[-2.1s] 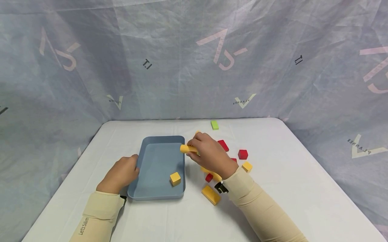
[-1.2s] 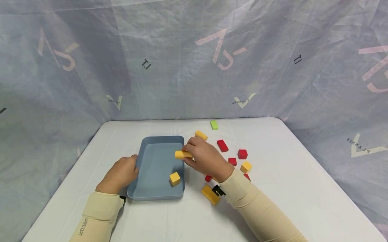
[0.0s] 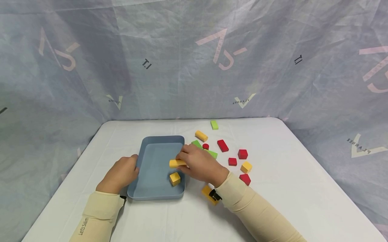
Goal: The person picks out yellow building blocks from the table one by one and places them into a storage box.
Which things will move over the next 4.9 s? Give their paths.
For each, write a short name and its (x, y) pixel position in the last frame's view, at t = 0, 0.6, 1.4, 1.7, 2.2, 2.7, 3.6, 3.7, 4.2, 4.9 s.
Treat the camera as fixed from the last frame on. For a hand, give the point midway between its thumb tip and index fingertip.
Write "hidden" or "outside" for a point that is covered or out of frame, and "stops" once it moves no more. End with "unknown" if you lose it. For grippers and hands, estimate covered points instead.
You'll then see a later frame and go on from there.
yellow cylinder block: (178, 163) (176, 166) (174, 171) (173, 172) (172, 173) (172, 175) (171, 176) (171, 176) (172, 172) (173, 168)
right hand: (178, 167) (176, 170) (175, 172) (173, 174) (172, 176) (172, 178) (171, 179) (172, 179) (173, 173) (176, 168)

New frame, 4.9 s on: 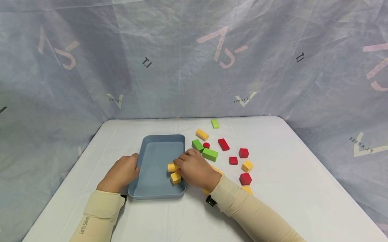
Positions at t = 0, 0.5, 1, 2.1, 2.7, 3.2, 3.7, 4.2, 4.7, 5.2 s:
right hand: (177, 168) (177, 169) (177, 172) (176, 172) (176, 170) (180, 158) (185, 147) (192, 140) (194, 141) (195, 142)

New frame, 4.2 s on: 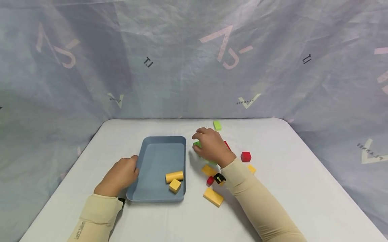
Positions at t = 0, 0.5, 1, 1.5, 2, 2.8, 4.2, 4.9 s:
right hand: (194, 143) (195, 144) (196, 145) (197, 145) (195, 145) (196, 146) (201, 144) (204, 144)

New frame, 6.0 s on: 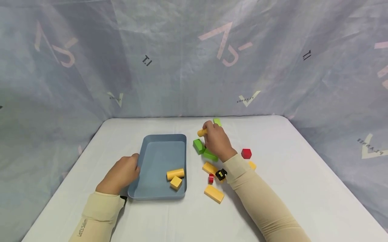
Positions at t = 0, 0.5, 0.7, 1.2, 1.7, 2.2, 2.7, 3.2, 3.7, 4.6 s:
yellow cylinder block: (203, 132) (201, 132) (201, 131) (199, 129) (197, 130) (193, 133) (188, 138) (185, 141) (183, 144) (179, 156)
right hand: (205, 132) (202, 131) (202, 130) (200, 129) (198, 131) (193, 133) (188, 139) (185, 143) (182, 145) (178, 156)

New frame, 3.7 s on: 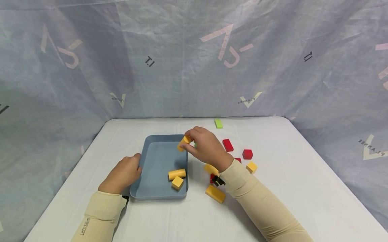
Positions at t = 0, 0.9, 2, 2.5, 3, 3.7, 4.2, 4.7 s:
yellow cylinder block: (184, 143) (181, 155) (180, 161) (180, 162) (180, 162) (179, 163) (178, 165) (175, 167)
right hand: (183, 144) (179, 156) (178, 163) (178, 163) (178, 163) (177, 164) (174, 163) (174, 169)

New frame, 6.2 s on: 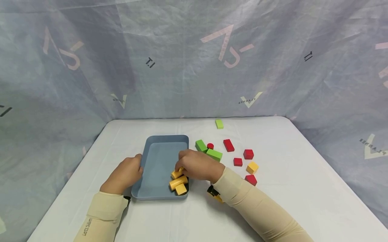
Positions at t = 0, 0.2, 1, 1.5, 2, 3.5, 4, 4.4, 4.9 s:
right hand: (179, 173) (179, 173) (183, 172) (189, 171) (194, 172) (212, 172) (212, 176) stops

